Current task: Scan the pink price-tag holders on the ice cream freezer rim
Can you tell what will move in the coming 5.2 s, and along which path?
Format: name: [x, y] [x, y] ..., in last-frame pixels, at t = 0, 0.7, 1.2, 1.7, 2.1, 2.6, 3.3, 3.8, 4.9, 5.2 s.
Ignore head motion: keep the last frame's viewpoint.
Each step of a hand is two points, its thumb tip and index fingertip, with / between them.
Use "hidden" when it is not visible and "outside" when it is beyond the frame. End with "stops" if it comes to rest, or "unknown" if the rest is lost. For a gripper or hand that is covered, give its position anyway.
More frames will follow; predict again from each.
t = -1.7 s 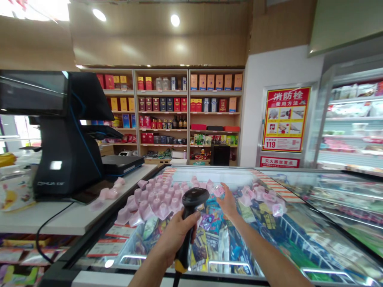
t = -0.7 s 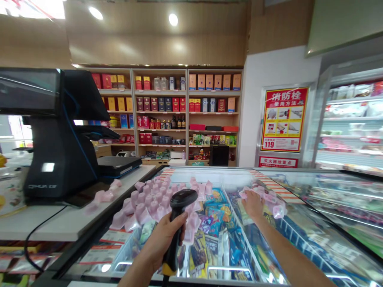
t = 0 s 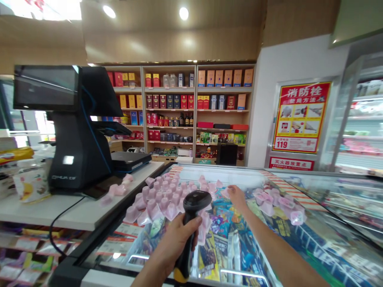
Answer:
black and yellow barcode scanner: [190, 228] [211, 231] [196, 221] [187, 217] [202, 226] [202, 229] [183, 227] [192, 229] [192, 227] [187, 226]
pink plastic price-tag holder: [225, 193] [233, 189] [251, 198] hidden hidden hidden hidden hidden hidden hidden
pink plastic price-tag holder: hidden hidden hidden [220, 184] [226, 188] [236, 197] hidden hidden hidden hidden
pink plastic price-tag holder: hidden hidden hidden hidden hidden hidden hidden [222, 191] [252, 204] hidden
left hand: [202, 216]/[197, 227] [225, 219]/[218, 231] [208, 209]/[204, 222] [197, 210]/[193, 220] [214, 216]/[208, 226] [214, 217]/[208, 229] [194, 215]/[191, 228] [205, 216]/[199, 227] [205, 215]/[199, 225] [198, 213]/[194, 224]
right hand: [229, 190]/[227, 188] [239, 187]/[236, 185] [252, 197]/[250, 191] [223, 188]/[221, 184] [230, 193]/[229, 186] [240, 202]/[237, 194] [237, 196]/[236, 187] [226, 188]/[223, 187] [254, 201]/[253, 196] [217, 207]/[214, 201]

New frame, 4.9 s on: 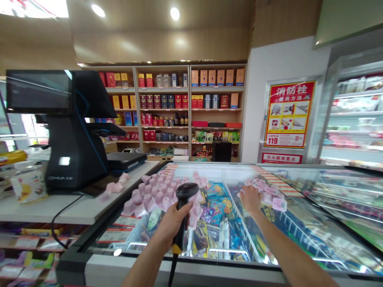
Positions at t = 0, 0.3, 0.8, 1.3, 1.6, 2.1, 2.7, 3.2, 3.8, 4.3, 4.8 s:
black and yellow barcode scanner: [183, 212] [178, 211] [184, 215] [197, 215] [198, 217] [188, 212] [172, 214] [177, 216] [203, 213] [184, 210] [170, 213]
pink plastic price-tag holder: hidden hidden [217, 189] [225, 183] [226, 180] [233, 193] hidden hidden hidden hidden hidden
pink plastic price-tag holder: [192, 222] [192, 222] [192, 222] [192, 222] [192, 222] [192, 222] [192, 222] [214, 193] [225, 184] hidden hidden
left hand: [194, 202]/[189, 211] [188, 200]/[184, 211] [194, 204]/[190, 214] [209, 205]/[204, 215] [208, 206]/[204, 217] [198, 202]/[195, 213] [182, 203]/[178, 215] [188, 205]/[184, 217] [213, 204]/[209, 216] [194, 199]/[191, 211] [181, 201]/[178, 214]
right hand: [242, 192]/[241, 187] [208, 198]/[205, 193] [220, 186]/[218, 187] [229, 181]/[228, 182] [230, 179]/[229, 179] [232, 190]/[231, 185] [222, 194]/[222, 187] [217, 190]/[215, 190] [230, 182]/[229, 185] [233, 191]/[231, 187] [217, 188]/[216, 183]

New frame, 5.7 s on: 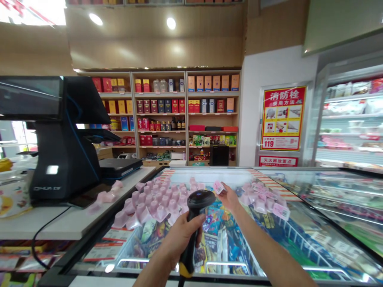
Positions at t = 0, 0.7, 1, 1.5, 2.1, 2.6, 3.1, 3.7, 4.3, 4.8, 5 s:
black and yellow barcode scanner: [194, 226] [169, 219] [164, 219] [172, 220] [184, 224] [167, 224] [154, 232] [185, 230] [187, 223] [169, 221] [163, 222]
pink plastic price-tag holder: [218, 187] [240, 197] hidden hidden hidden hidden hidden hidden hidden hidden hidden
pink plastic price-tag holder: hidden hidden hidden [210, 186] [218, 192] [240, 191] hidden hidden hidden hidden hidden
pink plastic price-tag holder: hidden hidden hidden hidden hidden [184, 211] [184, 211] [216, 192] [223, 190] hidden hidden
left hand: [205, 214]/[200, 225] [180, 206]/[177, 219] [175, 205]/[171, 218] [182, 209]/[179, 220] [196, 212]/[192, 224] [180, 211]/[175, 225] [169, 217]/[164, 230] [197, 216]/[192, 227] [199, 211]/[194, 222] [181, 209]/[177, 222] [173, 209]/[171, 222]
right hand: [222, 184]/[221, 183] [241, 196]/[239, 192] [222, 188]/[223, 184] [212, 190]/[210, 182] [222, 198]/[218, 187] [244, 196]/[242, 190] [191, 207]/[190, 199] [220, 190]/[220, 190] [224, 192]/[223, 185] [239, 191]/[237, 186] [217, 189]/[216, 184]

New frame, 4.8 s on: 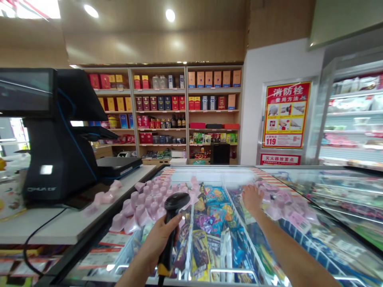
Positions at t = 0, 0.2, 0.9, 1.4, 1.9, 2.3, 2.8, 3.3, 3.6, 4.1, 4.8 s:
black and yellow barcode scanner: [170, 227] [163, 227] [176, 232] [196, 237] [185, 229] [172, 225] [166, 229] [179, 232] [176, 226] [167, 222] [156, 217]
pink plastic price-tag holder: hidden hidden [214, 192] [228, 190] [234, 194] hidden hidden hidden hidden hidden hidden
pink plastic price-tag holder: hidden hidden hidden hidden hidden hidden [203, 187] [213, 190] [229, 190] hidden hidden
left hand: [183, 213]/[178, 227] [175, 214]/[172, 227] [189, 219]/[185, 229] [209, 225]/[202, 237] [197, 214]/[192, 228] [183, 212]/[180, 224] [178, 215]/[174, 229] [191, 218]/[186, 231] [189, 213]/[184, 225] [178, 209]/[174, 221] [166, 209]/[164, 221]
right hand: [244, 191]/[241, 186] [220, 190]/[219, 183] [218, 190]/[217, 187] [232, 187]/[231, 186] [236, 196]/[233, 189] [225, 191]/[224, 184] [206, 187]/[204, 184] [218, 187]/[216, 183] [232, 192]/[229, 185] [231, 188]/[231, 179] [195, 184]/[191, 181]

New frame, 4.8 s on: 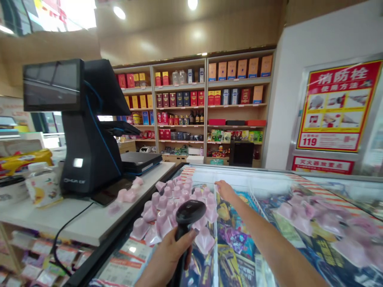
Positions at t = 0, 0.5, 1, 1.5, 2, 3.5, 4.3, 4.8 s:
black and yellow barcode scanner: [184, 237] [186, 275] outside [217, 272] [200, 280] [263, 226] [290, 261] [308, 246]
pink plastic price-tag holder: hidden [228, 211] [254, 203] [291, 215] hidden hidden hidden hidden
pink plastic price-tag holder: hidden hidden hidden hidden hidden hidden [209, 205] [222, 210]
left hand: [196, 228]/[193, 243] [202, 252]/[197, 273] [255, 284]/outside [235, 253]/[227, 272] [219, 257]/[212, 279] [265, 231]/[263, 218] [203, 197]/[208, 207] [218, 204]/[218, 204]
right hand: [220, 189]/[215, 185] [230, 214]/[227, 202] [261, 199]/[255, 199] [298, 224]/[293, 211] [223, 208]/[221, 198] [273, 234]/[263, 222] [278, 237]/[274, 252] unknown

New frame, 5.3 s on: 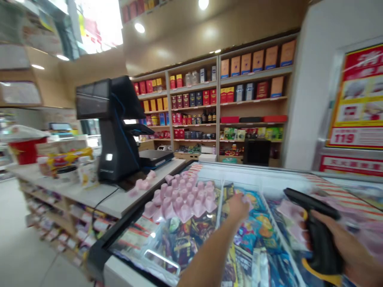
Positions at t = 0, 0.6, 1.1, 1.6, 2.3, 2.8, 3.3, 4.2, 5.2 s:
black and yellow barcode scanner: [317, 233] [303, 235] [294, 245] [299, 235] [322, 226] [311, 231] [282, 240] [298, 235] [298, 236]
pink plastic price-tag holder: hidden hidden [221, 189] [222, 190] [261, 204] hidden hidden hidden hidden
pink plastic price-tag holder: hidden hidden hidden hidden hidden hidden [212, 189] [231, 200] [260, 211]
left hand: [247, 205]/[246, 196] [217, 199]/[217, 191] [218, 184]/[221, 186] [222, 185]/[223, 186] [260, 204]/[255, 198] [225, 193]/[226, 185] [214, 183]/[214, 183] [225, 189]/[226, 189] [213, 194]/[213, 193]
right hand: [310, 219]/[309, 221] [292, 214]/[289, 228] [284, 218]/[278, 236] [292, 213]/[287, 229] [315, 207]/[308, 213] [299, 212]/[298, 225] [274, 219]/[272, 236] [289, 213]/[285, 227] [287, 213]/[286, 228]

